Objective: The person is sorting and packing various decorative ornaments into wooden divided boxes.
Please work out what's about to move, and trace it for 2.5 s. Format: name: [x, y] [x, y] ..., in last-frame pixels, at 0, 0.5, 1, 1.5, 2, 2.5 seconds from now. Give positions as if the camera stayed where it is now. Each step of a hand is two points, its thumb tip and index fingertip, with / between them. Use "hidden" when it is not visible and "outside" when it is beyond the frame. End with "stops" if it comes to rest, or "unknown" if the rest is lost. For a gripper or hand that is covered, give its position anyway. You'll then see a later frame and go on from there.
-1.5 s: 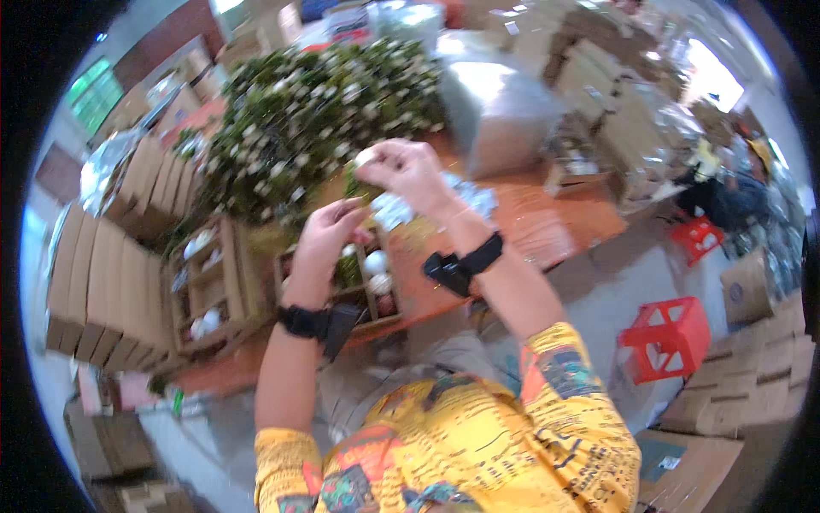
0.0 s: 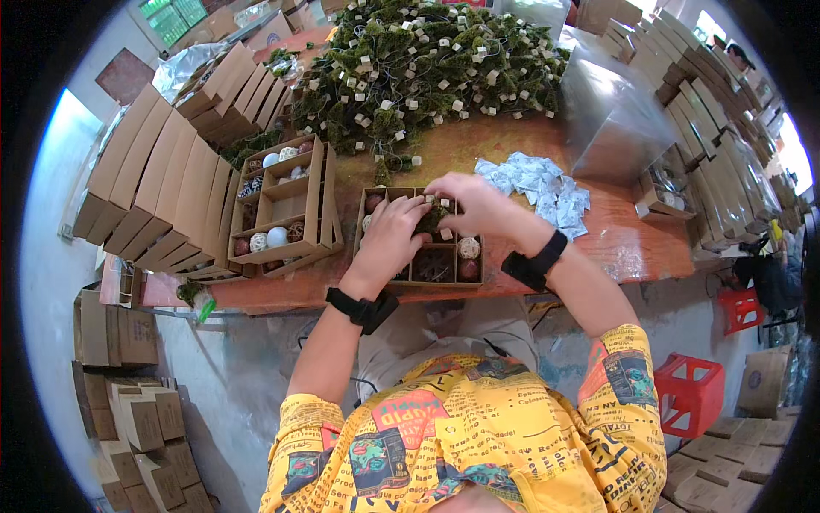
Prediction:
small white sachet: hidden [503, 172] [511, 166] [454, 206] stops
left hand: [422, 239]/[430, 209] [449, 249]/[453, 214] stops
right hand: [444, 220]/[432, 196] [508, 179]/[503, 170] [514, 161]/[514, 157] [462, 198]/[458, 197] [466, 195]/[459, 196] [458, 194]/[460, 193]

